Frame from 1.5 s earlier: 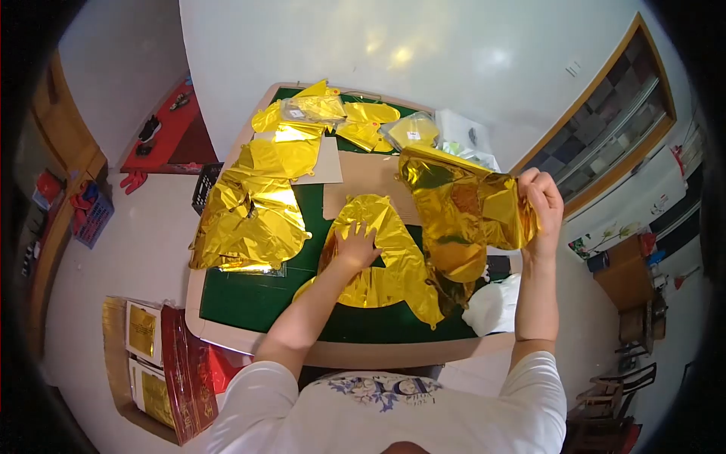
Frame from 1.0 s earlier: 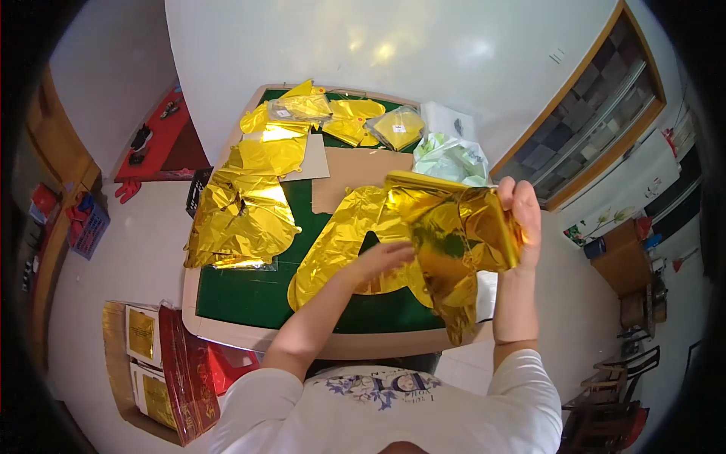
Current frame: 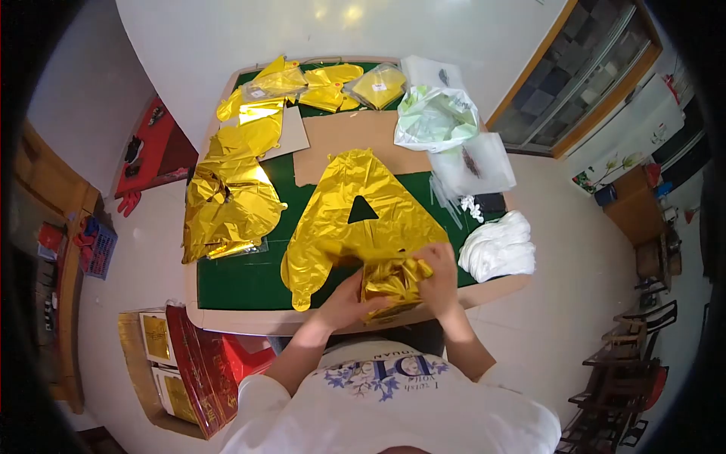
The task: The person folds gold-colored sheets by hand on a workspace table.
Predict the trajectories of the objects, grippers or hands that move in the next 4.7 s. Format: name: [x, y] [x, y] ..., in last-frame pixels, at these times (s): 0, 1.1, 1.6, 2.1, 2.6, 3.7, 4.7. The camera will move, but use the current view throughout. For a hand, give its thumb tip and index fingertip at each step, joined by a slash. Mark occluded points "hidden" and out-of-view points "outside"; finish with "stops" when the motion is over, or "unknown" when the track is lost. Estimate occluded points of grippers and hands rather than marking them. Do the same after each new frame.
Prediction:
gold foil letter balloon: [394, 284] [402, 258] [351, 255] [436, 272] [494, 235] [364, 118] [357, 102]
gold foil letter balloon with red valve: [389, 292] [399, 299] [298, 272] [278, 242] [187, 258] [213, 259] [217, 251]
left hand: [386, 299]/[388, 272] [401, 321]/[418, 294] [341, 258]/[360, 230] [275, 243]/[266, 229] [164, 265]/[164, 269] [195, 265]/[185, 258] [203, 258]/[193, 253]
right hand: [411, 271]/[412, 252] [427, 219]/[427, 214] [427, 284]/[424, 250] [508, 286]/[505, 270] [550, 135]/[539, 132] [397, 136]/[397, 138] [379, 132]/[381, 133]

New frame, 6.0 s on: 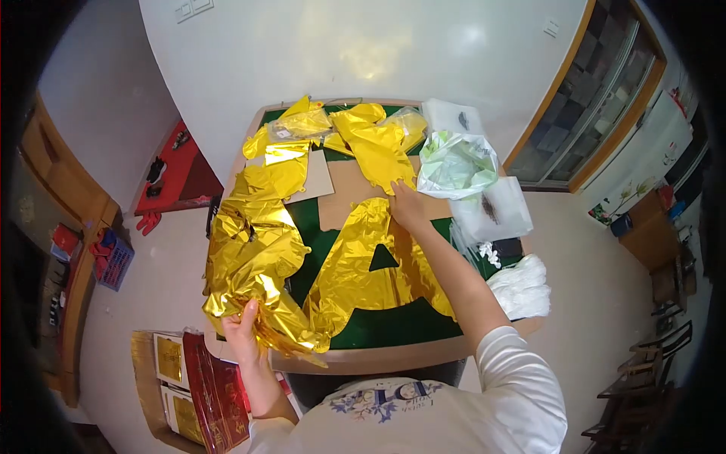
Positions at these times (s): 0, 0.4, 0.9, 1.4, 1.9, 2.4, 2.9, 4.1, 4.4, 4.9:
gold foil letter balloon: [380, 153] [379, 155] [379, 155] [377, 150] [376, 151] [378, 149] [388, 136] [399, 141] stops
gold foil letter balloon with red valve: [261, 297] [357, 270] [379, 283] [343, 273] [347, 281] [351, 283] [352, 279] [358, 293] [372, 300] [393, 321]
left hand: [253, 300]/[241, 292] [372, 297]/[371, 284] [366, 305]/[359, 286] [337, 307]/[328, 284] [343, 313]/[335, 289] [348, 318]/[341, 295] [346, 319]/[339, 295] [357, 326]/[352, 299] [376, 333]/[372, 300] [388, 343]/[389, 306]
right hand: [392, 199]/[394, 187] [413, 248]/[394, 257] [425, 246]/[422, 239] [388, 196]/[391, 185] [395, 198]/[395, 183] [393, 185]/[403, 173] [408, 147]/[412, 143] [407, 181]/[406, 172] [399, 256]/[392, 241] [395, 244]/[388, 230]

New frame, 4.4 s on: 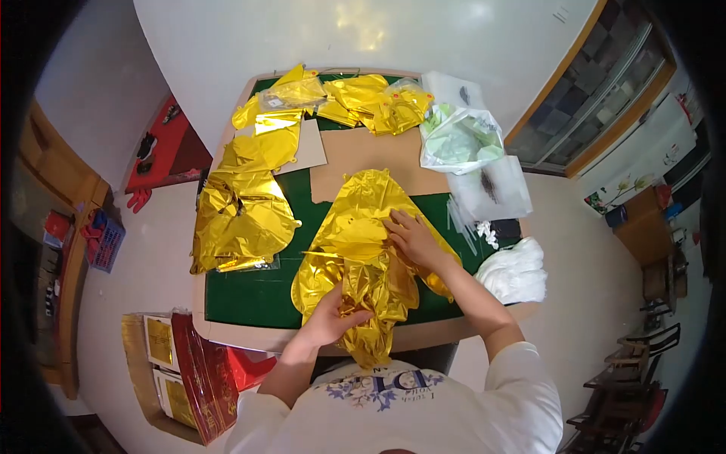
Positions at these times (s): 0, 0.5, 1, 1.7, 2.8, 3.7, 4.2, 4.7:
gold foil letter balloon with red valve: [365, 278] [387, 302] [369, 287] [408, 290] [410, 269] [391, 245] [390, 238] [391, 239]
left hand: [369, 316]/[366, 280] [382, 328]/[383, 287] [363, 269]/[368, 255] [375, 272]/[376, 255] [358, 261]/[355, 240] stops
right hand: [394, 232]/[387, 216] [390, 219]/[384, 204] [415, 288]/[403, 274] [423, 256]/[407, 250] [425, 295]/[417, 280] [407, 257]/[409, 245] [401, 265]/[406, 258] [411, 253]/[418, 251]

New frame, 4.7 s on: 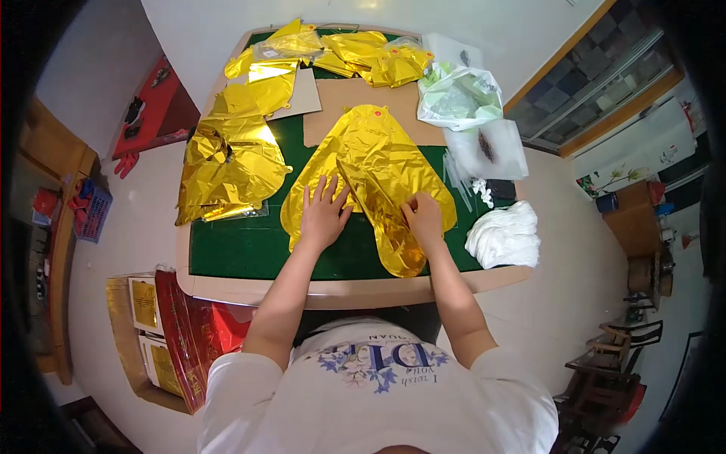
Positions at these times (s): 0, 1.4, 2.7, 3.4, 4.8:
right hand: [406, 204]/[413, 202] [400, 210]/[405, 191] [423, 181]/[423, 164] [432, 184]/[429, 170] [433, 185]/[428, 169]

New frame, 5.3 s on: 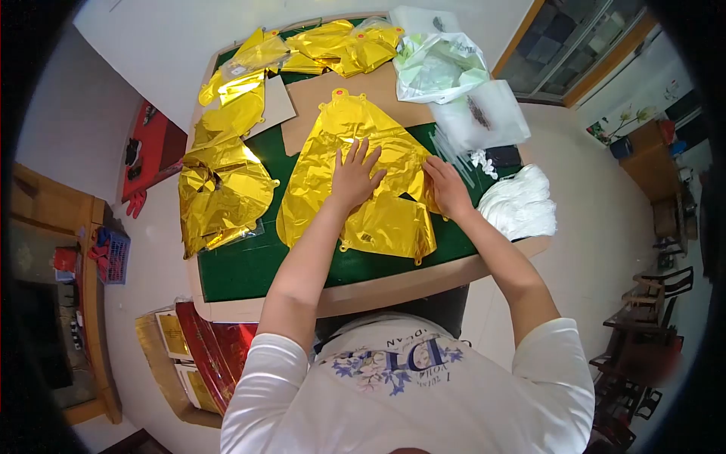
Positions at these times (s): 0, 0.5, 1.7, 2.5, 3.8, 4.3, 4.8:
right hand: [433, 179]/[426, 164] [433, 180]/[426, 164] [433, 186]/[424, 170] [434, 187]/[424, 170] [404, 173]/[399, 158] [404, 172]/[399, 156] [399, 161]/[396, 150]

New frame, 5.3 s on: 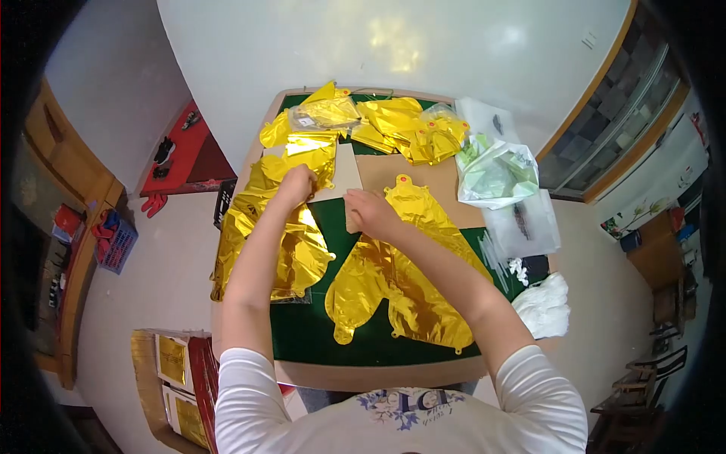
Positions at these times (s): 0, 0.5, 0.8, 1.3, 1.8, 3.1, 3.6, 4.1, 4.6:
gold foil letter balloon: [297, 168] [290, 171] [295, 166] [292, 122] [295, 73] [368, 212] [457, 290] [416, 318] [394, 330]
left hand: [308, 181]/[312, 178] [310, 179]/[304, 173] [308, 155]/[308, 146] [285, 56]/[282, 38] outside [305, 103]/[302, 77] [372, 332]/[372, 287] [363, 271]/[369, 262] [307, 227]/[315, 229]
right hand: [353, 215]/[347, 198] [339, 211]/[328, 189] [334, 202]/[317, 184] [331, 209]/[320, 189] [327, 202]/[319, 189] [438, 215]/[436, 202] [475, 250]/[471, 233] [427, 350]/[423, 330] [449, 356]/[446, 345]

